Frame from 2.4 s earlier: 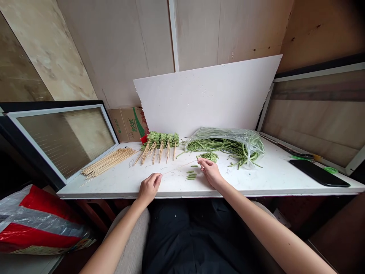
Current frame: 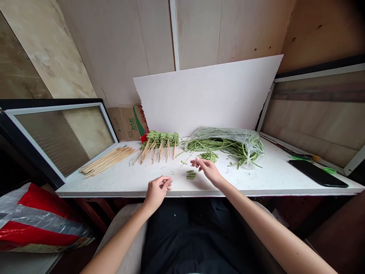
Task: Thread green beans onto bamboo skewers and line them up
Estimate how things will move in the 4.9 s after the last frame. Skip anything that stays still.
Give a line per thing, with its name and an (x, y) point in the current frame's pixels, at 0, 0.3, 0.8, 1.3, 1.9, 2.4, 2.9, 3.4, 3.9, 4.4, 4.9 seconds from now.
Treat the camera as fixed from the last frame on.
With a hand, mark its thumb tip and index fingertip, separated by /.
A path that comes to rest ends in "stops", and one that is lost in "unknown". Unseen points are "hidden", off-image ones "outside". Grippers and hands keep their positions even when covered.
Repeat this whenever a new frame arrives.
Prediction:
green bean piece: (184, 163) (180, 164) (184, 169) (181, 168) (182, 170) (182, 170) (181, 172) (181, 170) (185, 168) stops
green bean piece: (190, 171) (190, 171) (199, 164) (200, 158) (200, 159) (199, 159) (197, 162) (197, 161) (199, 158) (198, 158) (193, 162)
left hand: (171, 180)/(171, 182) (166, 178)/(166, 179) (166, 179)/(167, 180) (163, 178)/(164, 179) (163, 178)/(164, 179) (163, 178)/(164, 180) (161, 179)/(163, 181) (163, 178)/(164, 180) (166, 182)/(167, 183) stops
right hand: (196, 160)/(191, 163) (199, 167)/(193, 163) (198, 164)/(195, 161) (200, 161)/(199, 160) (199, 161)/(197, 159) (199, 161)/(197, 159) (198, 163)/(196, 162) (199, 160)/(197, 161) (201, 157)/(199, 157) (200, 157)/(198, 158) (194, 162)/(194, 165)

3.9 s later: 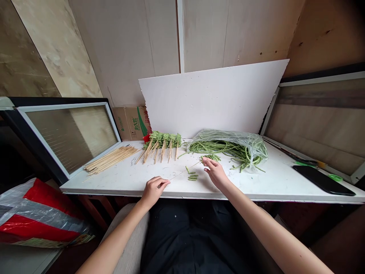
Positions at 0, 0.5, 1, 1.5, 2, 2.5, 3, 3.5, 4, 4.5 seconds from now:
bamboo skewer: (185, 170) (185, 171) (185, 172) (185, 172) (186, 174) (186, 173) (182, 167) (176, 164) (180, 167) (184, 168)
green bean piece: (187, 170) (187, 169) (187, 170) (187, 171) (187, 170) (187, 170) (182, 166) (178, 162) (181, 165) (184, 168)
green bean piece: (202, 160) (202, 160) (196, 163) (192, 167) (189, 171) (189, 169) (184, 165) (180, 161) (182, 164) (185, 168)
green bean piece: (193, 173) (193, 173) (193, 173) (193, 173) (193, 173) (193, 173) (193, 173) (193, 173) (203, 160) (203, 161)
right hand: (204, 159)/(202, 159) (203, 159)/(201, 159) (197, 164)/(196, 167) (194, 167)/(193, 169) (191, 171)/(190, 173) (190, 173)/(189, 170) (199, 169)/(194, 165) (193, 171)/(193, 174) (203, 161)/(201, 161) (205, 160)/(201, 161)

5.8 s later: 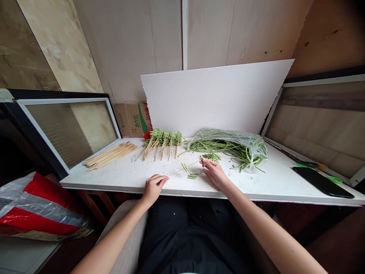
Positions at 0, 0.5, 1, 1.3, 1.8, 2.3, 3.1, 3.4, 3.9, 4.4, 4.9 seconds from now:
green bean piece: (202, 161) (202, 160) (202, 161) (199, 161) (192, 164) (189, 167) (186, 168) (187, 167) (184, 163) (184, 164) (185, 166)
green bean piece: (194, 175) (194, 175) (194, 175) (194, 175) (194, 175) hidden hidden hidden (194, 174) (200, 161) (200, 162)
left hand: (167, 179)/(169, 179) (167, 179)/(169, 180) (166, 179)/(169, 180) (162, 179)/(167, 180) (159, 180)/(165, 182) (162, 179)/(166, 181) (163, 179)/(167, 182) (163, 178)/(167, 180) (162, 175)/(165, 176) stops
right hand: (204, 159)/(201, 160) (203, 159)/(202, 162) (202, 161)/(200, 162) (200, 161)/(199, 163) (193, 165)/(193, 167) (190, 168)/(190, 171) (187, 170)/(187, 170) (189, 169)/(188, 167) (195, 172)/(192, 174) (201, 161)/(199, 162) (201, 161)/(198, 164)

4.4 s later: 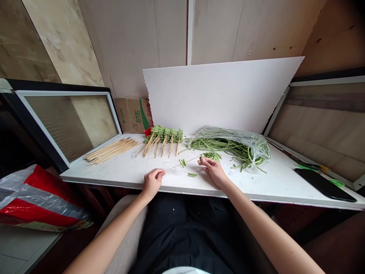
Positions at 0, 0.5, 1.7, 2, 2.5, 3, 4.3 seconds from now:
green bean piece: (201, 159) (201, 160) (199, 159) (199, 159) (191, 165) (188, 166) (186, 163)
right hand: (203, 159)/(200, 160) (203, 159)/(199, 162) (201, 161)/(199, 162) (200, 160)/(198, 163) (193, 166)/(192, 168) (190, 168)/(189, 170) (195, 174)/(193, 175)

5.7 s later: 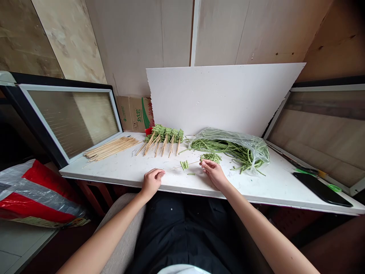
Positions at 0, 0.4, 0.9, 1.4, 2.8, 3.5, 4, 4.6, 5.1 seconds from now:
green bean piece: (201, 160) (201, 159) (201, 159) (201, 161) (190, 167) (188, 162) (190, 163) stops
green bean piece: (191, 174) (191, 174) (191, 174) (191, 174) hidden (197, 170) (201, 161) stops
right hand: (202, 163)/(200, 162) (202, 163)/(200, 163) (202, 163)/(200, 162) (202, 163)/(201, 164) (191, 168)/(191, 170) (195, 168)/(195, 169) (205, 161)/(203, 164) stops

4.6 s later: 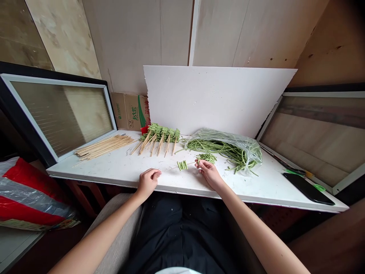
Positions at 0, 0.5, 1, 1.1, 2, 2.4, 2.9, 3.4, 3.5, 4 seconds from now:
bamboo skewer: (179, 166) (179, 167) (179, 167) (179, 167) (179, 168) (178, 168) (179, 168) (181, 167) (180, 168) (162, 161)
green bean piece: (179, 166) (179, 166) (178, 166) (178, 166) (179, 167) (178, 168) (179, 167) (182, 167) (181, 168) (163, 160)
green bean piece: (181, 166) (181, 166) (181, 166) (180, 166) (181, 167) (181, 168) (182, 167) (184, 166) (183, 167) (165, 160)
green bean piece: (182, 165) (182, 165) (182, 165) (182, 165) (182, 166) (182, 167) (183, 167) (185, 166) (184, 167) (167, 160)
green bean piece: (184, 165) (184, 165) (184, 165) (184, 165) (184, 166) (183, 167) (185, 167) (187, 166) (186, 167) (168, 159)
green bean piece: (186, 164) (186, 165) (185, 165) (186, 165) (185, 165) (185, 166) (186, 166) (188, 165) (188, 166) (170, 160)
green bean piece: (197, 161) (198, 161) (197, 161) (197, 161) (196, 161) (194, 163) (188, 165) (190, 164) (189, 165) (171, 159)
left hand: (158, 172)/(161, 174) (158, 172)/(161, 174) (158, 172)/(161, 174) (157, 172)/(161, 174) (157, 173)/(161, 174) (157, 173)/(161, 175) (157, 173)/(161, 174) (161, 173)/(163, 173) (161, 173)/(164, 174) (143, 165)/(146, 167)
right hand: (200, 162)/(198, 166) (199, 162)/(198, 167) (199, 161)/(196, 164) (199, 162)/(196, 164) (197, 162)/(197, 165) (194, 165)/(193, 167) (188, 168)/(188, 168) (190, 167)/(190, 169) (189, 168)/(190, 169) (203, 158)/(200, 157)

